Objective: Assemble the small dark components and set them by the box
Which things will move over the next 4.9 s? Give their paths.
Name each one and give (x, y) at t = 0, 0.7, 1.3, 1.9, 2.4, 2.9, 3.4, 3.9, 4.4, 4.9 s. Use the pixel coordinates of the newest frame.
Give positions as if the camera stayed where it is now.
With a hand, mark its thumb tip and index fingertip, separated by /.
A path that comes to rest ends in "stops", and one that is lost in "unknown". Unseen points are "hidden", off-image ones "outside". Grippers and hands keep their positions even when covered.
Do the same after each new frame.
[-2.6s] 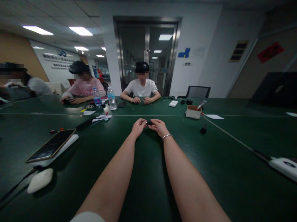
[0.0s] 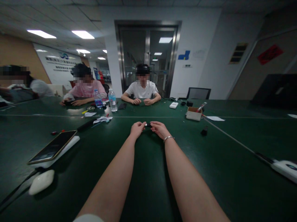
left hand: (146, 122)/(145, 127) (145, 120)/(144, 129) (147, 123)/(146, 123) (145, 121)/(144, 127) (146, 123)/(147, 123) (146, 123)/(145, 121) (146, 123)/(146, 123) (146, 122)/(144, 124) (147, 123)/(146, 125) (146, 121)/(145, 127)

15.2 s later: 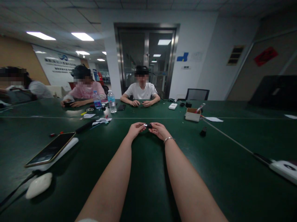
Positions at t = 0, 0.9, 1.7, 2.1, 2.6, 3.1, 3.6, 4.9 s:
left hand: (146, 125)/(146, 124) (145, 123)/(144, 130) (144, 123)/(144, 127) (146, 125)/(146, 125) (145, 124)/(145, 126) (144, 123)/(144, 127) (144, 123)/(142, 129) (145, 124)/(144, 124)
right hand: (151, 124)/(151, 124) (150, 126)/(150, 124) (149, 128)/(150, 124) (150, 124)/(151, 124) (149, 126)/(150, 124) (148, 127)/(149, 125) (147, 131)/(147, 125) (145, 130)/(145, 126)

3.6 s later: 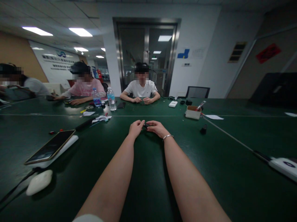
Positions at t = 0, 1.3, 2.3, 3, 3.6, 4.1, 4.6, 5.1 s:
small black plug adapter: (145, 126) (145, 124) (144, 125) (145, 126) (145, 127) (99, 128) (93, 129) (92, 130)
small black plug adapter: (203, 131) (203, 131) (203, 131) (203, 131) (203, 131) (179, 126) (162, 123) (156, 125)
left hand: (144, 120)/(142, 127) (145, 122)/(144, 121) (144, 121)/(145, 120) (143, 121)/(143, 124) (145, 120)/(146, 124) (99, 121)/(99, 125) (101, 125)/(97, 127) (98, 124)/(91, 120)
right hand: (147, 128)/(147, 123) (145, 128)/(145, 123) (145, 128)/(144, 125) (144, 130)/(143, 126) (160, 120)/(161, 116) (196, 127)/(202, 124) (160, 124)/(159, 124) (152, 128)/(152, 124)

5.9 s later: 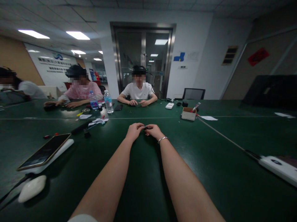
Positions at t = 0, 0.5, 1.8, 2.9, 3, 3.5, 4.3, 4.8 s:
right hand: (145, 131)/(144, 128) (145, 130)/(144, 126) (147, 123)/(148, 126) (145, 124)/(147, 126) stops

